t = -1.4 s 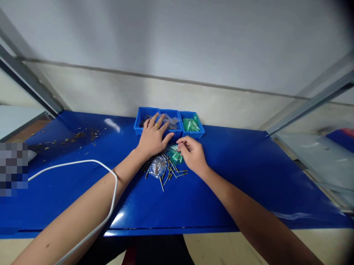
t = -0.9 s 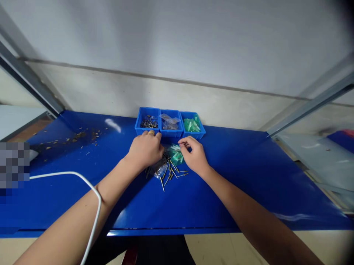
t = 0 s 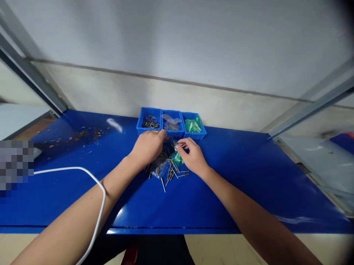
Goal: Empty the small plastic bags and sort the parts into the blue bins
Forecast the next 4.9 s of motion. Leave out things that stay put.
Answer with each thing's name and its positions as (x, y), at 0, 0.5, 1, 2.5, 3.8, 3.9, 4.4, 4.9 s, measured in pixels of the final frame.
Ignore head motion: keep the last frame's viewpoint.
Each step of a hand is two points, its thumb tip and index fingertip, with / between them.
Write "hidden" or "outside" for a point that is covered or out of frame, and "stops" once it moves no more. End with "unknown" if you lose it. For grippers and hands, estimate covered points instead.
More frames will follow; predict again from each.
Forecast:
small clear bag of thin metal pins: (171, 144) (178, 144) (176, 144) (177, 141) (173, 123) stops
left hand: (161, 137)/(162, 139) (177, 143)/(177, 142) (177, 143)/(175, 137) (177, 145)/(177, 143) (171, 141)/(177, 135) (173, 147)/(180, 143) (172, 148)/(176, 146) (172, 146)/(173, 147)
right hand: (176, 146)/(176, 145) (179, 146)/(181, 151) (179, 145)/(179, 148) (178, 144)/(179, 143) (183, 144)/(181, 143) (186, 145)/(182, 142) (184, 152)/(177, 143) (180, 147)/(176, 144)

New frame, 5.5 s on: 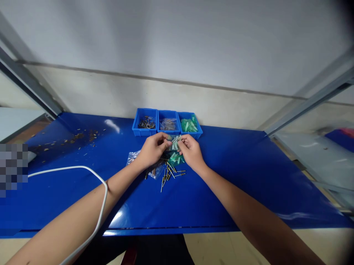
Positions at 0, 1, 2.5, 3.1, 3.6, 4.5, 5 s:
small bag of pale green parts: (175, 144) (173, 144) (193, 122) (190, 123) stops
small bag of green parts: (176, 158) (176, 158) (176, 158) (176, 158) (176, 154) (173, 144) (173, 145)
left hand: (171, 142)/(170, 142) (170, 140)/(169, 144) (169, 146)/(171, 146) (178, 165)/(181, 150) (174, 159)/(179, 149) (169, 144)/(170, 138) (168, 144)/(167, 146)
right hand: (176, 140)/(178, 142) (174, 138)/(178, 145) (194, 130)/(191, 123) (190, 131)/(189, 121) (197, 129)/(195, 120) (172, 147)/(175, 141) (172, 143)/(179, 146)

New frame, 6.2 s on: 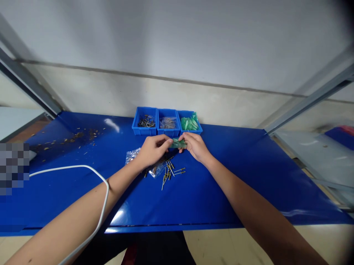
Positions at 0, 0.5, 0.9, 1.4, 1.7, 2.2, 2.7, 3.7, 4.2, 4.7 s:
small bag of green parts: (178, 144) (173, 142) (173, 140) (194, 104) (186, 121) (189, 122) stops
bunch of black and gold metal pins: (170, 171) (170, 171) (170, 171) (170, 171) (170, 171) (170, 171) (171, 167) (180, 164) stops
left hand: (172, 141)/(171, 146) (171, 143)/(171, 138) (168, 140)/(172, 139) (175, 154)/(178, 154) (177, 163)/(181, 157) (169, 158)/(179, 156) (173, 187)/(171, 155) (187, 170)/(179, 160) (185, 167)/(184, 165) (178, 164)/(182, 166)
right hand: (180, 134)/(179, 140) (174, 144)/(178, 141) (176, 140)/(178, 141) (202, 106)/(196, 110) (186, 116)/(182, 118) (181, 154)/(178, 154) (176, 154)/(165, 156) (185, 158)/(182, 159) (185, 150)/(181, 155) (185, 150)/(180, 154)

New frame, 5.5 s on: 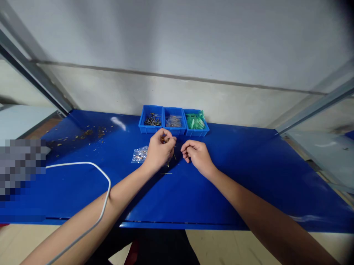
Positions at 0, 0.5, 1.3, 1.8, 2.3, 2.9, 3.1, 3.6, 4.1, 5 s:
bunch of black and gold metal pins: (168, 149) (165, 149) (161, 144) (165, 150) (174, 157) (177, 160) hidden hidden hidden hidden
small clear bag with a few brass pins: hidden hidden (170, 156) (181, 143) (180, 142) (185, 147) stops
left hand: (178, 137)/(170, 139) (175, 132)/(165, 135) (166, 130)/(160, 133) (169, 143)/(172, 140) (178, 144)/(180, 153) (174, 158)/(175, 164) (172, 162)/(179, 162) (167, 152)/(169, 155) (166, 156)/(167, 157) (171, 154)/(170, 156)
right hand: (184, 150)/(182, 152) (169, 152)/(169, 153) (172, 154)/(175, 151) (183, 142)/(186, 140) (184, 145)/(186, 141) (191, 140)/(189, 137) (194, 137)/(191, 137) (178, 160)/(178, 165) (170, 173)/(174, 182) (183, 151)/(182, 150)

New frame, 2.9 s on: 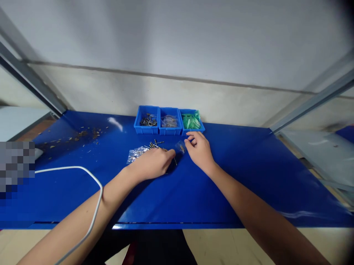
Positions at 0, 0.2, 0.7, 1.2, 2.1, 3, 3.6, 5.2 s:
left hand: (170, 158)/(171, 164) (168, 162)/(175, 162) (163, 152)/(165, 155) (162, 156)/(163, 157) (167, 154)/(166, 156) (173, 176)/(177, 177) (174, 172)/(176, 177) (189, 158)/(189, 154)
right hand: (186, 140)/(185, 136) (189, 137)/(187, 137) (173, 160)/(173, 165) (166, 173)/(170, 182) (179, 151)/(178, 150) (178, 152)/(174, 150) (183, 147)/(181, 145) unknown

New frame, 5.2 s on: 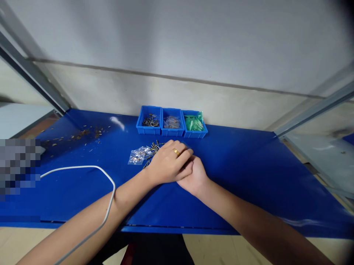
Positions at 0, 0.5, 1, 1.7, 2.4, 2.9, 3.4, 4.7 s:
bunch of black and gold metal pins: hidden (181, 155) (180, 160) (186, 160) (158, 112) (154, 116) (150, 120) (150, 120)
small clear bag with a few brass pins: (182, 148) (182, 148) (182, 148) (182, 148) (182, 148) hidden hidden (176, 141)
left hand: (192, 161)/(192, 156) (195, 159)/(182, 133) (161, 133)/(162, 127) (143, 124)/(148, 130) (147, 127)/(143, 140) (152, 129)/(151, 140) (154, 137)/(155, 143) (170, 145)/(169, 142)

